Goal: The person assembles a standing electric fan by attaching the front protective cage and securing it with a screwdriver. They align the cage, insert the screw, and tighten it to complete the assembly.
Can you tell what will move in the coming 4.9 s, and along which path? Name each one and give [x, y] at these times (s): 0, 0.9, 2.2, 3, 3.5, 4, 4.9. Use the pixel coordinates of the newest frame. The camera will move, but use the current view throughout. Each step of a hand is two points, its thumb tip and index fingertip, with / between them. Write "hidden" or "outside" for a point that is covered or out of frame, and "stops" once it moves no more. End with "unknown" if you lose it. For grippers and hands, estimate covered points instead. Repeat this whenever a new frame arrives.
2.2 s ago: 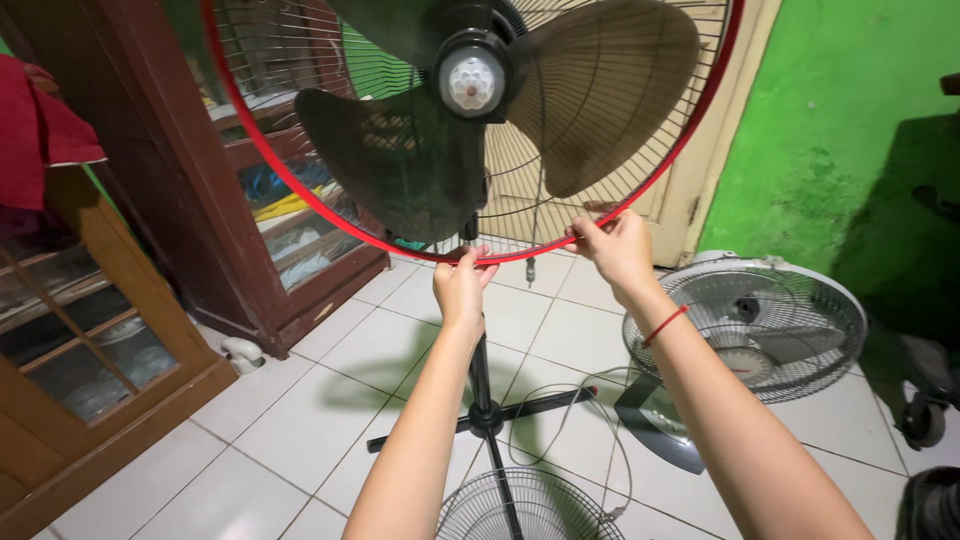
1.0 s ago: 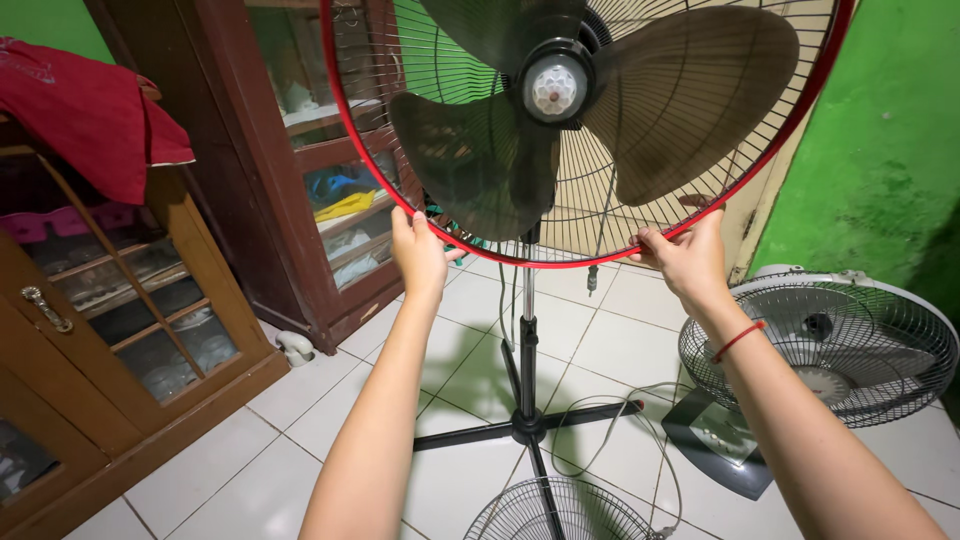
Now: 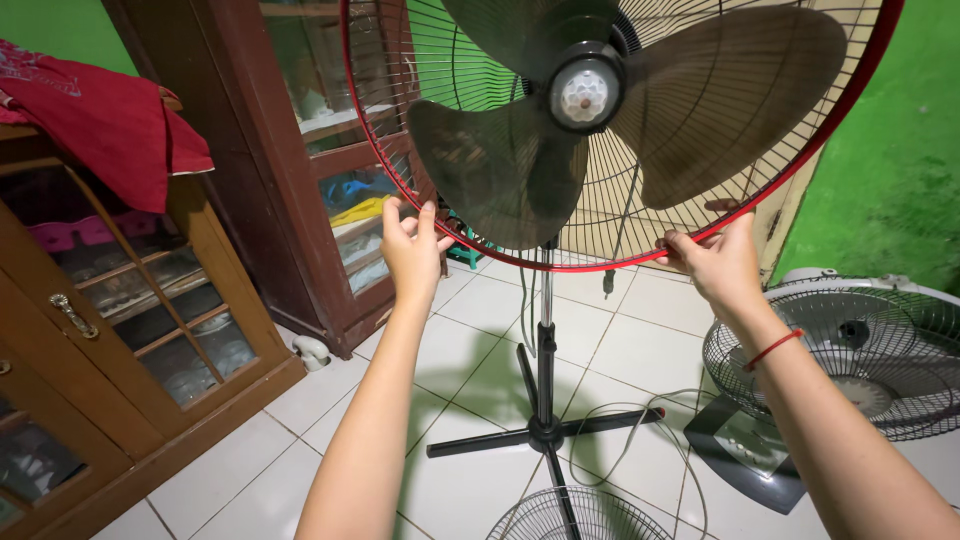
red plastic fan rim ring: [603, 96] [599, 99] [618, 5] outside outside outside outside
left hand: [428, 206]/[411, 197] [417, 195]/[426, 207] [377, 121]/[352, 90] [347, 12]/outside outside outside outside
right hand: [672, 233]/[709, 212] [672, 234]/[707, 209] [718, 207]/[760, 170] [807, 123]/[863, 67] [840, 76]/[869, 40] [871, 46]/outside [875, 47]/outside

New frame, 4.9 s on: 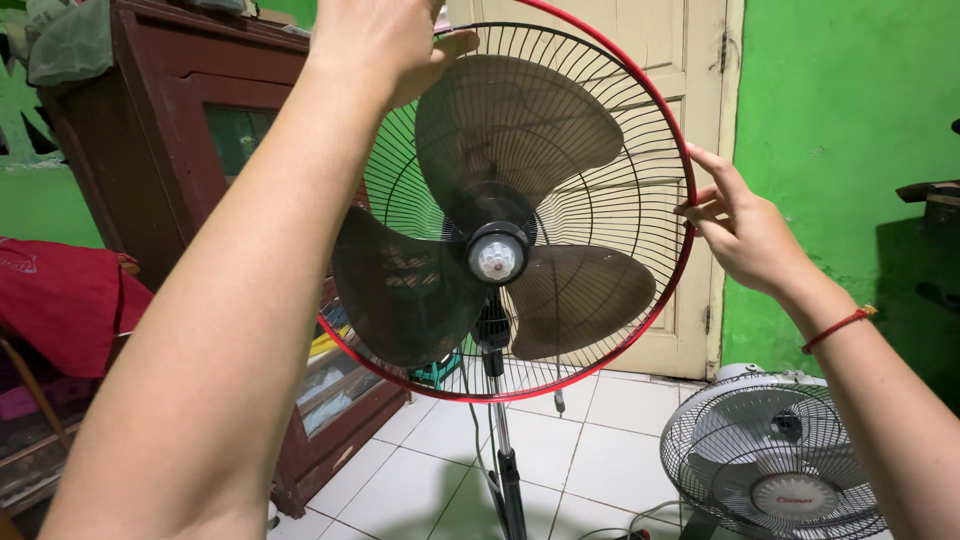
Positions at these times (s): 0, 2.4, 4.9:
red plastic fan rim ring: [499, 195] [480, 399] [480, 399]
left hand: [471, 44]/[422, 12] [525, 393]/[514, 370] unknown
right hand: [695, 216]/[686, 148] outside outside

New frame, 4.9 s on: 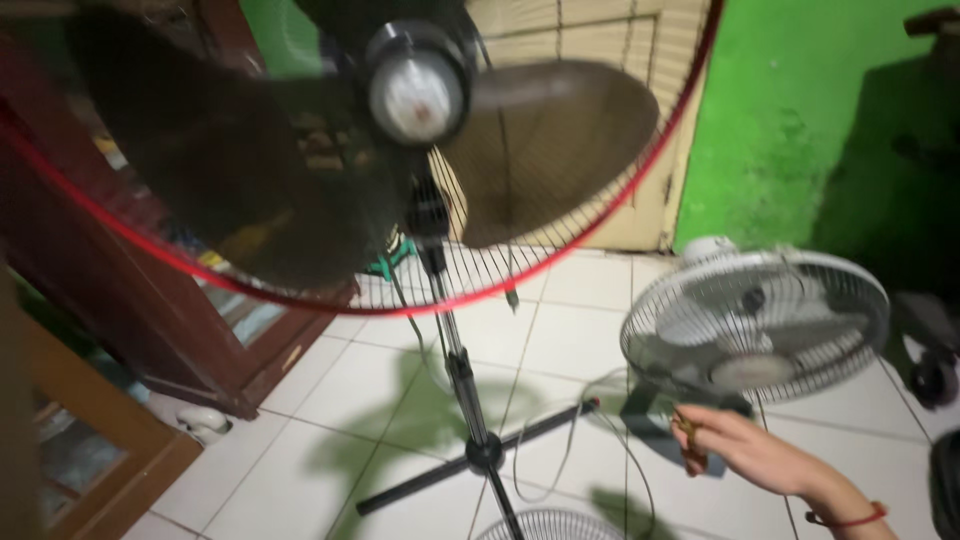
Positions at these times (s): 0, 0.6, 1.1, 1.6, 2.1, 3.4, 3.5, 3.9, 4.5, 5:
red plastic fan rim ring: [367, 120] [493, 261] [482, 245] [470, 256] [485, 242] [492, 249] [488, 247] [478, 259] stops

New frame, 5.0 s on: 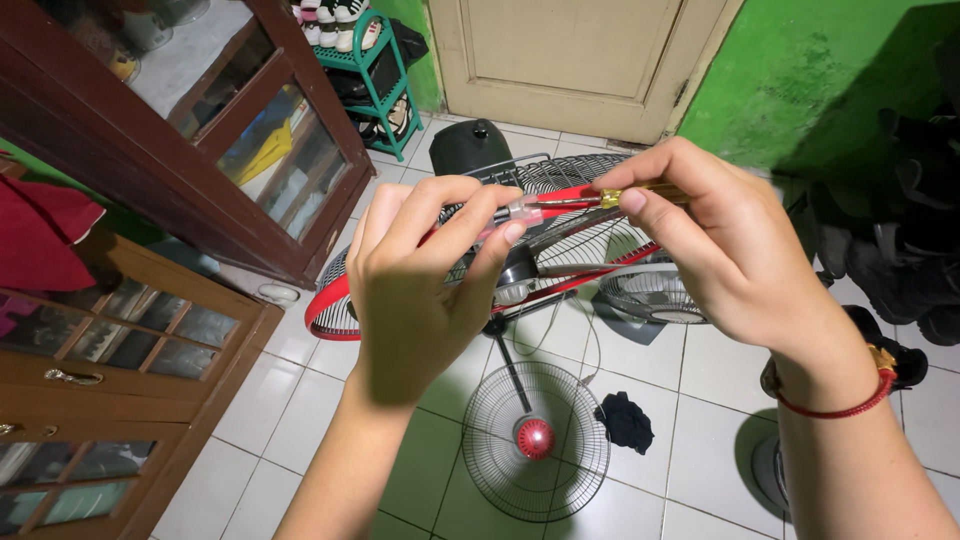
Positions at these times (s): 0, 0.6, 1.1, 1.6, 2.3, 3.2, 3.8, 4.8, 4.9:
red plastic fan rim ring: [504, 262] [503, 260] [502, 257] [499, 258] [508, 250] [502, 248] stops
yellow-handled screwdriver: [609, 198] [602, 187] [605, 175] [604, 187] [608, 184] [597, 177] [605, 168] [618, 165] [616, 169]
right hand: [633, 197]/[613, 194] [620, 173]/[601, 181] [622, 168]/[620, 164] [618, 168]/[620, 184] [628, 163]/[662, 192] [641, 114]/[638, 187] [671, 144]/[633, 132] [690, 157]/[658, 145] [691, 160]/[653, 144]

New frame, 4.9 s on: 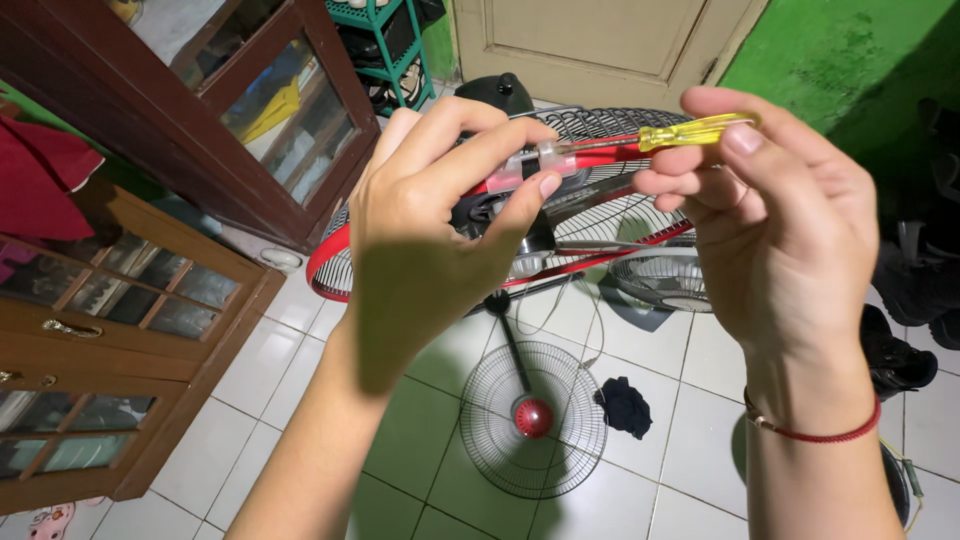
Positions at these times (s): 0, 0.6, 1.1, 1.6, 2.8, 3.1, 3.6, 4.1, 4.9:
red plastic fan rim ring: [510, 222] [513, 223] [510, 222] [511, 219] [540, 305] stops
wire front fan cage with red hub: [533, 417] [533, 417] [533, 417] [533, 417] [533, 417] [533, 417] [536, 435] [556, 443] [590, 346]
yellow-handled screwdriver: [660, 137] [659, 140] [654, 153] [667, 158] hidden hidden hidden hidden [655, 399]
left hand: [549, 175]/[536, 156] [534, 193]/[514, 156] [541, 195]/[528, 147] [530, 186]/[508, 151] [447, 458]/[436, 457] [463, 452]/[453, 458] [477, 448]/[453, 447] [480, 502]/[420, 488] [421, 441]/[378, 415]
right hand: [751, 128]/[704, 110] [718, 107]/[716, 114] [718, 105]/[691, 122] [755, 145]/[699, 153] [623, 460]/[646, 461] [605, 443]/[632, 446] [595, 439]/[621, 436] [638, 442]/[641, 409] [671, 383]/[661, 362]

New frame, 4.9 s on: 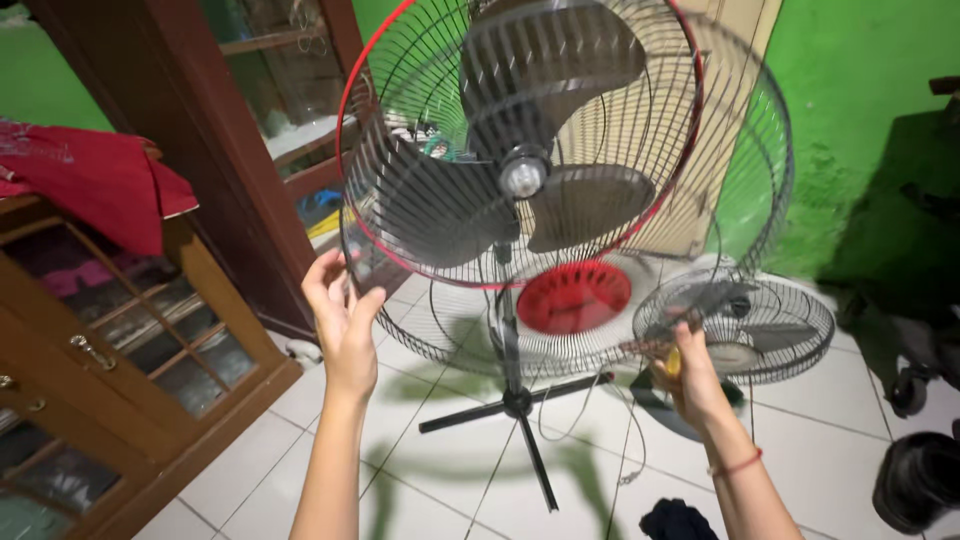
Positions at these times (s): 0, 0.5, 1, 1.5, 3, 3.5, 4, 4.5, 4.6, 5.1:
wire front fan cage with red hub: [567, 225] [522, 194] [518, 188] [517, 186] [505, 184] [507, 187] [519, 190] stops
yellow-handled screwdriver: [672, 361] [636, 318] [622, 313] [621, 310] [608, 306] stops
left hand: [380, 291]/[340, 252] [386, 262]/[325, 228] [385, 246]/[327, 213] [384, 241]/[326, 208] stops
right hand: [683, 326]/[670, 321] [640, 280]/[638, 276] [630, 277]/[628, 269] [628, 273]/[625, 270] [620, 273]/[605, 286] [625, 277]/[595, 298] [627, 270]/[591, 282] [624, 273]/[598, 281] [627, 271]/[599, 288] [624, 271]/[602, 277]

